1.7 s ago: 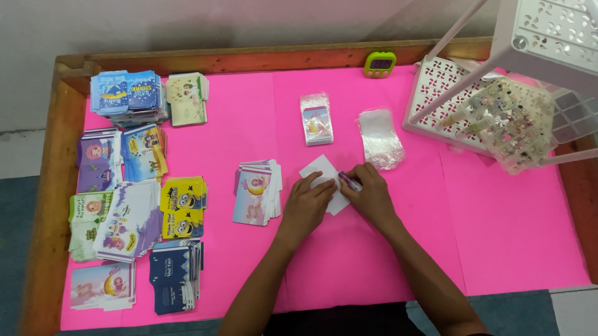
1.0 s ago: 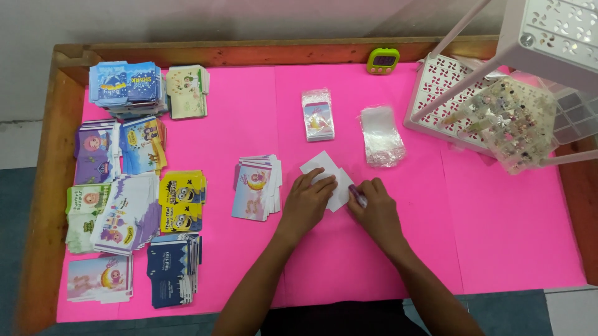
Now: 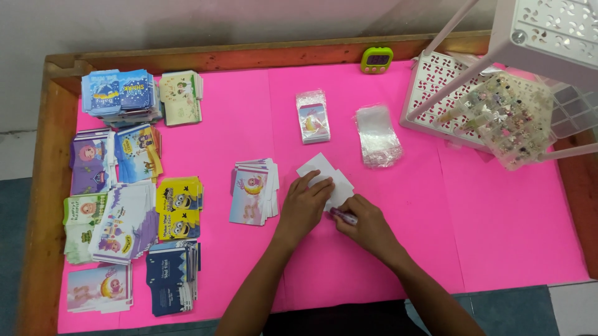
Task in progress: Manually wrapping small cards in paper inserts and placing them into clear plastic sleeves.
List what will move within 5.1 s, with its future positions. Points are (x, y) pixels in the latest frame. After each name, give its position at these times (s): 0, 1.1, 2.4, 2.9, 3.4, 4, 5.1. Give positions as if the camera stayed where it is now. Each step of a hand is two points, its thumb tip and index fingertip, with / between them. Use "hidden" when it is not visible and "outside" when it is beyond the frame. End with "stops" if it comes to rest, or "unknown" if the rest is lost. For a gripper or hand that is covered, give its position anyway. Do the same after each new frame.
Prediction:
purple glue stick: (344, 217) (351, 188) (344, 179) (344, 179) (342, 214) (354, 192) (344, 214)
right hand: (335, 217)/(342, 212) (342, 188)/(351, 184) (334, 179)/(344, 176) (335, 181)/(344, 177) (336, 216)/(342, 212) (346, 195)/(355, 191) (335, 216)/(342, 218)

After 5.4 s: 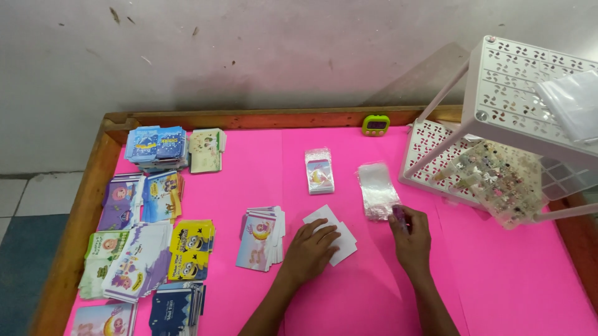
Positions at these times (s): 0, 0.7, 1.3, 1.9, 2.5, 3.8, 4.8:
printed paper envelope with white reverse: (330, 234) (332, 229) (330, 227) (328, 222) stops
purple glue stick: (401, 217) (424, 217) stops
left hand: (335, 247)/(338, 234) (340, 254)/(342, 238) (337, 248)/(336, 247) (333, 243)/(336, 240) (332, 246)/(337, 244) stops
right hand: (393, 217)/(398, 207) (413, 218)/(431, 203) (357, 235)/(360, 219) (347, 237)/(351, 236) stops

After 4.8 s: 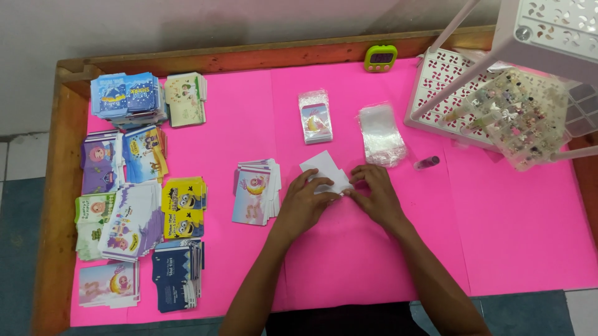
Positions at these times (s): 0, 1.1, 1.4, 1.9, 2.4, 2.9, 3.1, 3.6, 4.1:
left hand: (330, 202)/(336, 198) (319, 208)/(333, 193) (318, 208)/(333, 193) (320, 204)/(332, 193) (325, 202)/(320, 202) (327, 202)/(320, 205) stops
right hand: (346, 192)/(353, 184) (327, 207)/(338, 217) (335, 202)/(348, 211) (336, 206)/(346, 212) (343, 196)/(345, 190) stops

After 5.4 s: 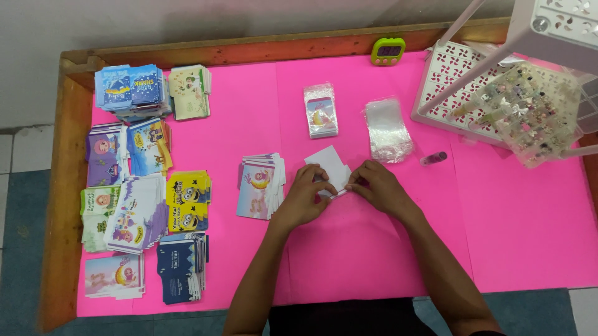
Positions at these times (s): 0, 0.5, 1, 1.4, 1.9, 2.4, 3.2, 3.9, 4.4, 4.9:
printed paper envelope with white reverse: (330, 171) (330, 171) (328, 170) (329, 171) (329, 170) (330, 172) (329, 189) stops
left hand: (331, 201)/(333, 196) (328, 201)/(333, 195) (328, 201)/(331, 196) (328, 202)/(331, 195) (326, 203)/(332, 195) (324, 204)/(331, 190) (333, 183)/(328, 166) (328, 177)/(336, 173) (327, 181)/(336, 175) (328, 187)/(336, 175)
right hand: (348, 189)/(352, 183) (356, 185)/(359, 190) (338, 203)/(345, 208) (351, 196)/(357, 200) (339, 201)/(346, 206) (367, 188)/(373, 192) (348, 191)/(347, 163) (348, 184)/(345, 171) (360, 185)/(343, 173) (364, 186)/(343, 173)

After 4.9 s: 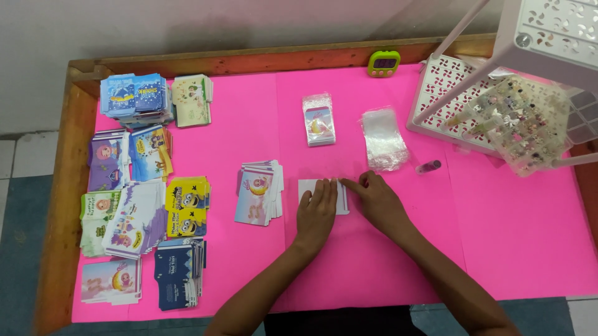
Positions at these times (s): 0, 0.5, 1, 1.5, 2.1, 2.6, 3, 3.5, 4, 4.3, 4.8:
printed paper envelope with white reverse: (324, 196) (322, 196) (322, 195) (322, 195) (322, 194) (321, 195) (322, 194) (322, 194) (322, 195) (321, 189) (348, 159)
left hand: (327, 195)/(335, 183) (328, 195)/(332, 185) (327, 192)/(328, 190) (329, 192)/(330, 185) (325, 195)/(329, 186) (324, 193)/(328, 188) (325, 193)/(327, 186) (327, 194)/(328, 183) (325, 194)/(329, 184) (335, 191)/(338, 178) (332, 181)/(329, 181)
right hand: (362, 194)/(342, 181) (345, 180)/(347, 180) (329, 182)/(339, 187) (343, 179)/(353, 185) (331, 179)/(340, 185) (329, 180)/(338, 186) (328, 180)/(339, 185) (349, 181)/(359, 187) (342, 188)/(344, 178) (340, 183)/(340, 171) (332, 178)/(337, 181)

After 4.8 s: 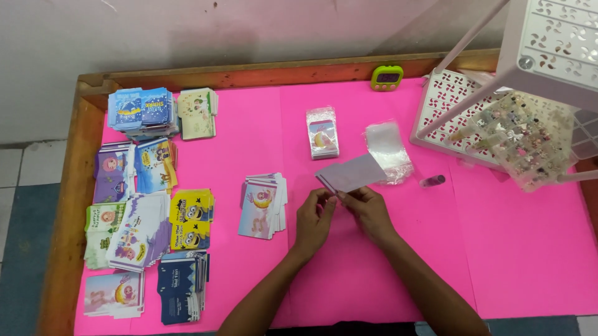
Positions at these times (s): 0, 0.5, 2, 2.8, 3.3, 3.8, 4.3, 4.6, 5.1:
printed paper envelope with white reverse: (351, 175) (345, 171) (331, 198) (337, 190) (332, 189) (332, 189) (334, 192) stops
left hand: (335, 197)/(332, 196) (331, 193)/(330, 202) (330, 194)/(327, 179) (328, 191)/(326, 187) (323, 189)/(322, 186) (321, 188)/(321, 185) (325, 189)/(323, 187) stops
right hand: (335, 193)/(340, 196) (348, 187)/(353, 190) (345, 194)/(343, 182) (342, 193)/(346, 185) (339, 198)/(344, 183) (340, 201)/(346, 186) (341, 194)/(342, 184) stops

